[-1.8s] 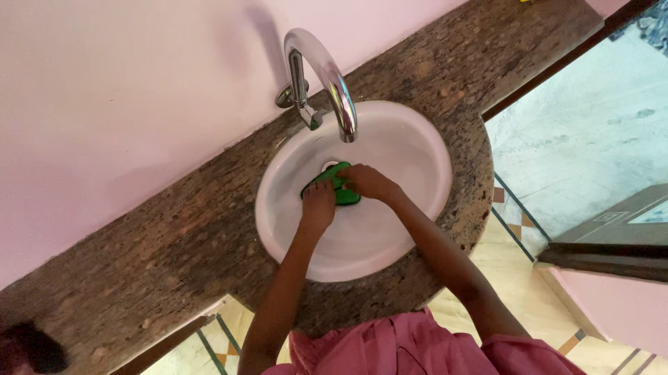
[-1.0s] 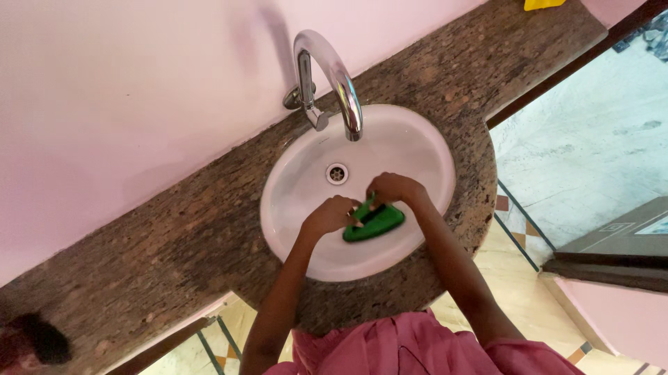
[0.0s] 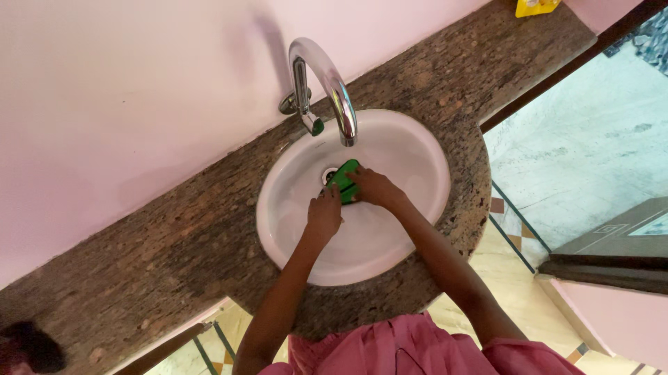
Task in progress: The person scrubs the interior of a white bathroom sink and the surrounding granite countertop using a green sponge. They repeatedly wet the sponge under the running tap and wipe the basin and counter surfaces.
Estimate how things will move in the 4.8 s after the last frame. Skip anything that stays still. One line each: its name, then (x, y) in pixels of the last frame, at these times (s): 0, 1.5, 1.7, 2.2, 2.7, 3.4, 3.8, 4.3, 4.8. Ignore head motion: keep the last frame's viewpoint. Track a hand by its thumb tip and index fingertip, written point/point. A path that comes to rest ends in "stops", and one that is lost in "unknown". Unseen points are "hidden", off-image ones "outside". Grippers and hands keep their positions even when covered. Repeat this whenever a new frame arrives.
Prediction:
green scrubber with handle: (344, 182) (373, 221) (387, 221) (367, 218) (402, 164) (359, 131) (293, 167) (326, 261) (314, 241)
left hand: (341, 219)/(333, 184) (354, 239)/(347, 230) (369, 240)/(363, 236) (339, 230)/(328, 223) (343, 225)/(329, 204) (331, 212)/(311, 194) (294, 169)/(287, 172) (297, 167)/(291, 172) (306, 172)/(297, 178)
right hand: (355, 200)/(348, 174) (359, 192)/(372, 195) (368, 200)/(381, 197) (364, 230)/(363, 203) (400, 175)/(419, 170) (367, 141)/(368, 125) (305, 197)/(296, 178) (322, 256)/(319, 242) (297, 232)/(290, 221)

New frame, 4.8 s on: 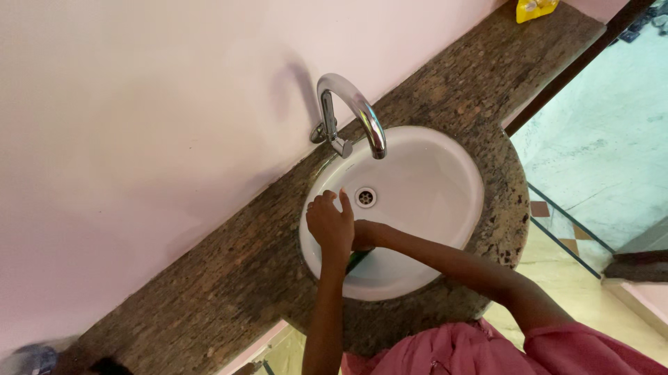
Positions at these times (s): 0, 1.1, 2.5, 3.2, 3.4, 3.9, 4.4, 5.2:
green scrubber with handle: (357, 256) (436, 172) (369, 226) (374, 255) (378, 245) (407, 180) (412, 177) (405, 185)
left hand: (342, 190)/(334, 197) (372, 220)/(349, 219) (366, 211)/(343, 215) (362, 213)/(342, 221) (358, 211)/(339, 221) (369, 216)/(349, 223) (370, 217)/(349, 226) (372, 216)/(352, 221)
right hand: (339, 250)/(331, 241) (392, 188)/(411, 184) (348, 220)/(355, 215) (353, 250)/(366, 239) (365, 237)/(372, 230) (407, 200)/(407, 189) (409, 200)/(409, 190) (403, 210)/(403, 195)

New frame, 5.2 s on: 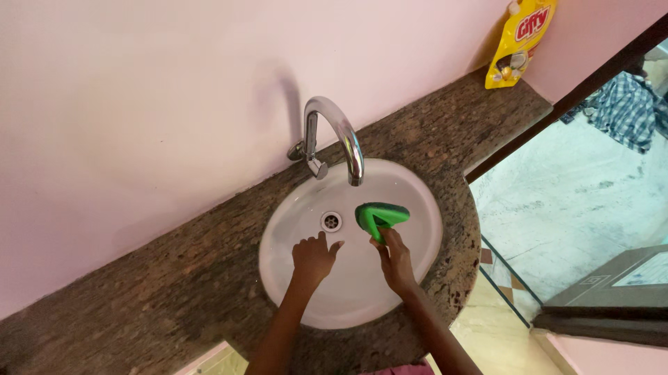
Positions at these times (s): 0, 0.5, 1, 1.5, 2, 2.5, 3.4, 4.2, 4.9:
green scrubber with handle: (380, 218) (366, 230) (366, 256) (375, 211) (370, 266) (349, 281) (369, 251) (386, 267) (396, 242)
left hand: (342, 243)/(321, 246) (346, 242)/(325, 245) (338, 234)/(327, 230) (325, 226)/(316, 225) (326, 225)/(316, 224) (336, 255)/(321, 254) (375, 233)/(358, 249) (388, 244)/(368, 263) (401, 225)/(383, 232)
right hand: (375, 242)/(377, 227) (367, 249)/(364, 231) (371, 250)/(366, 229) (363, 212)/(364, 194) (365, 258)/(351, 240) (347, 274)/(330, 264) (389, 220)/(379, 216) (393, 215)/(387, 209) (392, 215)/(389, 203)

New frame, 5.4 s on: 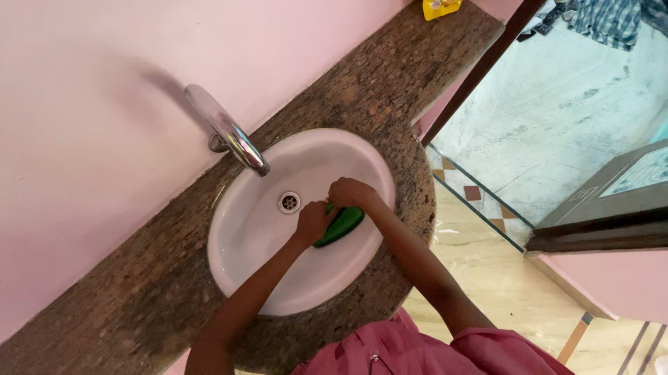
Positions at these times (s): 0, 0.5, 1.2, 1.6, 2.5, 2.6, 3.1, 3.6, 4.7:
green scrubber with handle: (338, 224) (330, 198) (326, 203) (333, 216) (330, 221) (324, 202) (323, 232) (315, 195) (291, 236)
left hand: (338, 208)/(323, 217) (332, 196)/(326, 195) (326, 200)/(316, 200) (337, 207)/(322, 204) (332, 209)/(323, 209) (330, 198)/(319, 193) (327, 221)/(311, 224) (321, 191)/(306, 194) (303, 224)/(281, 234)
right hand: (329, 205)/(344, 202) (328, 195)/(328, 187) (324, 204)/(331, 196) (331, 206)/(337, 197) (328, 206)/(333, 200) (332, 201)/(331, 192) (326, 225)/(324, 202) (323, 215)/(320, 182) (320, 219)/(318, 197)

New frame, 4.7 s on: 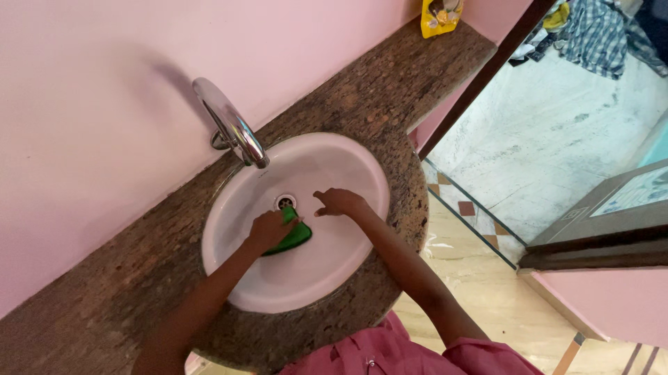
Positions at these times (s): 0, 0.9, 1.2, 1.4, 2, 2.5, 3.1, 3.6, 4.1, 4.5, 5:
green scrubber with handle: (288, 232) (330, 194) (317, 205) (297, 243) (317, 185) (322, 210) (338, 208) (336, 220) (335, 201) (339, 225) (329, 201)
left hand: (300, 221)/(278, 229) (334, 190)/(320, 193) (326, 194)/(310, 201) (309, 227)/(286, 235) (326, 184)/(306, 188) (330, 210)/(310, 207) (343, 194)/(331, 196) (344, 213)/(325, 215) (334, 186)/(324, 193) (346, 215)/(336, 215) (331, 193)/(319, 191)
right hand: (318, 216)/(316, 194) (330, 185)/(329, 170) (326, 200)/(325, 183) (323, 206)/(322, 191) (324, 200)/(330, 184) (334, 191)/(341, 185) (330, 182)/(330, 178) (328, 190)/(340, 193) (324, 177)/(330, 176) (325, 196)/(341, 201) (324, 181)/(325, 181)

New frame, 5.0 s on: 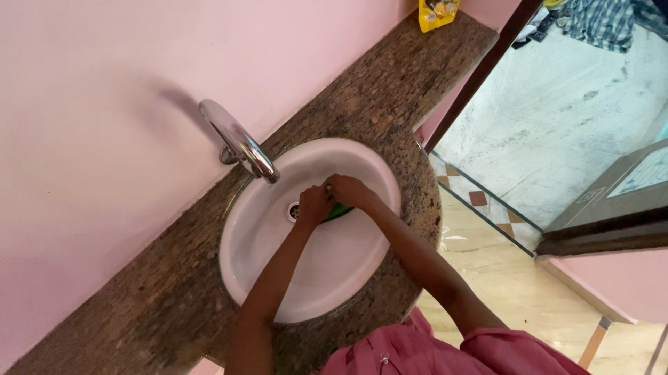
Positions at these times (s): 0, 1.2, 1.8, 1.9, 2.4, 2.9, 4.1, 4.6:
green scrubber with handle: (336, 207) (331, 215) (331, 219) (328, 204) (325, 211) (315, 237) (294, 259) (350, 226)
left hand: (337, 199)/(325, 198) (332, 214)/(320, 210) (333, 214)/(321, 211) (332, 206)/(318, 203) (331, 208)/(313, 212) (327, 229)/(304, 232) (310, 248)/(296, 245) (357, 209)/(338, 203)
right hand: (330, 188)/(330, 188) (331, 215)/(340, 210) (330, 216)/(334, 204) (331, 216)/(330, 196) (331, 215)/(330, 198) (330, 225)/(328, 210) (337, 211)/(340, 195) (339, 197)/(335, 186)

